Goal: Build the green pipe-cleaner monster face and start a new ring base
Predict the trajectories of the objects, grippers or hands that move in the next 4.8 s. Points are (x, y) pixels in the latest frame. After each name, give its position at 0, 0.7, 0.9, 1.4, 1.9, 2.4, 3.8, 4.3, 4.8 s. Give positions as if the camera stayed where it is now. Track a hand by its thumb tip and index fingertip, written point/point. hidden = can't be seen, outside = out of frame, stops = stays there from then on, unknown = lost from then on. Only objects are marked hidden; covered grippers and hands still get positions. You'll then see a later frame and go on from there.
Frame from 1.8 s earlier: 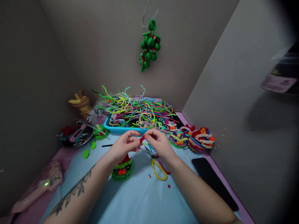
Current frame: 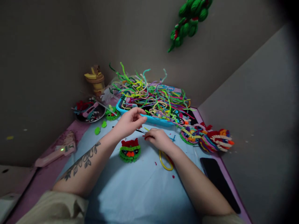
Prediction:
small red pipe-cleaner bow: (144, 137) (159, 123) (159, 124) (159, 125) (157, 128) (159, 125) (155, 121) (154, 119) (157, 120)
left hand: (147, 118)/(146, 115) (157, 123)/(155, 126) (158, 125)/(156, 126) (159, 130)/(159, 125) (155, 131)/(156, 129) (160, 128)/(159, 127) (154, 122)/(153, 119) (154, 123)/(150, 119) (157, 124)/(153, 122)
right hand: (147, 137)/(144, 138) (164, 125)/(161, 118) (162, 125)/(160, 125) (162, 126)/(160, 125) (161, 128)/(159, 128) (161, 126)/(159, 124) (163, 129)/(157, 126) (162, 132)/(159, 134) (160, 129)/(160, 129)

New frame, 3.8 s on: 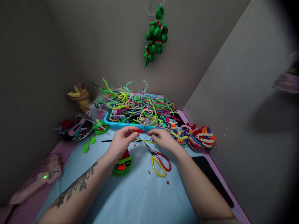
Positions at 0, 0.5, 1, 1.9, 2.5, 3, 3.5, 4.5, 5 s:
small red pipe-cleaner bow: (140, 131) (139, 130) (142, 130) (144, 135) (144, 131) (144, 133) (144, 133) (147, 135) (146, 136)
short blue pipe-cleaner piece: hidden (151, 133) (144, 136) (143, 137) (143, 135) (143, 137) stops
left hand: (139, 132)/(139, 129) (139, 133)/(136, 130) (141, 134)/(138, 132) (143, 136)/(141, 135) (143, 136)/(138, 131) (143, 137)/(141, 133) (144, 137)/(142, 134) (143, 136)/(142, 138) (144, 140)/(145, 139)
right hand: (151, 137)/(146, 134) (152, 139)/(150, 141) (145, 138)/(146, 138) (143, 139)/(144, 138) (146, 135)/(145, 139) (145, 138)/(148, 143) (145, 137)/(149, 141) (143, 137)/(145, 138) (143, 140)/(148, 139)

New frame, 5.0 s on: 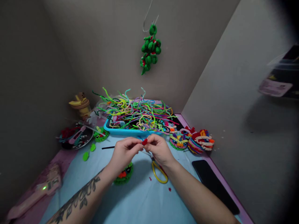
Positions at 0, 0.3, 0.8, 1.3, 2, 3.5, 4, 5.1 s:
left hand: (143, 145)/(144, 145) (143, 144)/(142, 146) (142, 143)/(142, 143) (142, 146)/(143, 144) (145, 150)/(142, 156) (141, 142)/(143, 142) (143, 141)/(144, 142) (142, 142)/(140, 141)
right hand: (143, 146)/(147, 145) (143, 145)/(145, 143) (144, 144)/(144, 144) (145, 145)/(142, 147) (144, 149)/(146, 145) (144, 141)/(144, 145) (144, 140)/(142, 140) (146, 144)/(141, 144)

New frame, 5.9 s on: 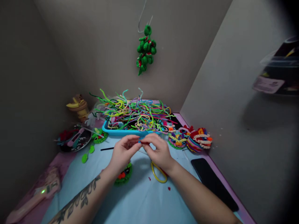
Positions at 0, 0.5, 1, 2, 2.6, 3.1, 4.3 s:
left hand: (141, 144)/(138, 139) (139, 144)/(141, 143) (140, 142)/(141, 145) (141, 144)/(139, 140) (141, 144)/(137, 139) (140, 145)/(136, 142) (142, 144)/(141, 144)

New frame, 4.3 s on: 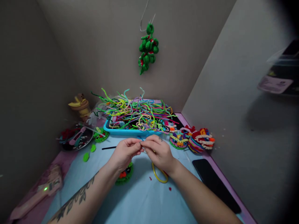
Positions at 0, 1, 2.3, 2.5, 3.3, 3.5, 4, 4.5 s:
left hand: (143, 144)/(143, 144) (144, 144)/(143, 140) (144, 144)/(142, 141) (144, 144)/(143, 140) (144, 144)/(140, 144) (142, 142)/(138, 141) (141, 145)/(137, 139) (140, 144)/(141, 142)
right hand: (146, 146)/(140, 145) (146, 140)/(143, 140) (146, 139)/(145, 138) (147, 139)/(147, 140) (145, 141)/(145, 142) (146, 140)/(146, 141) (144, 144)/(143, 143) (145, 145)/(143, 145)

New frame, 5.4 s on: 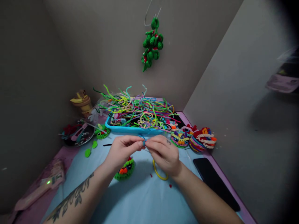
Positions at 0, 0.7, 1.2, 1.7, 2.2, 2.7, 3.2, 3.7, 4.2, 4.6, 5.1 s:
left hand: (145, 144)/(145, 141) (144, 145)/(145, 143) (144, 144)/(144, 141) (144, 142)/(144, 141) (143, 142)/(144, 139) (144, 143)/(145, 144) (143, 142)/(146, 139) (143, 142)/(145, 140) (144, 144)/(143, 142) (142, 138)/(144, 136) (144, 144)/(145, 140)
right hand: (151, 147)/(144, 147) (151, 149)/(143, 147) (150, 148)/(142, 146) (149, 148)/(141, 145) (149, 147)/(142, 145) (150, 150)/(141, 147) (150, 141)/(147, 141) (146, 142)/(146, 140) (144, 143)/(145, 143) (149, 136)/(149, 138) (147, 137)/(148, 140)

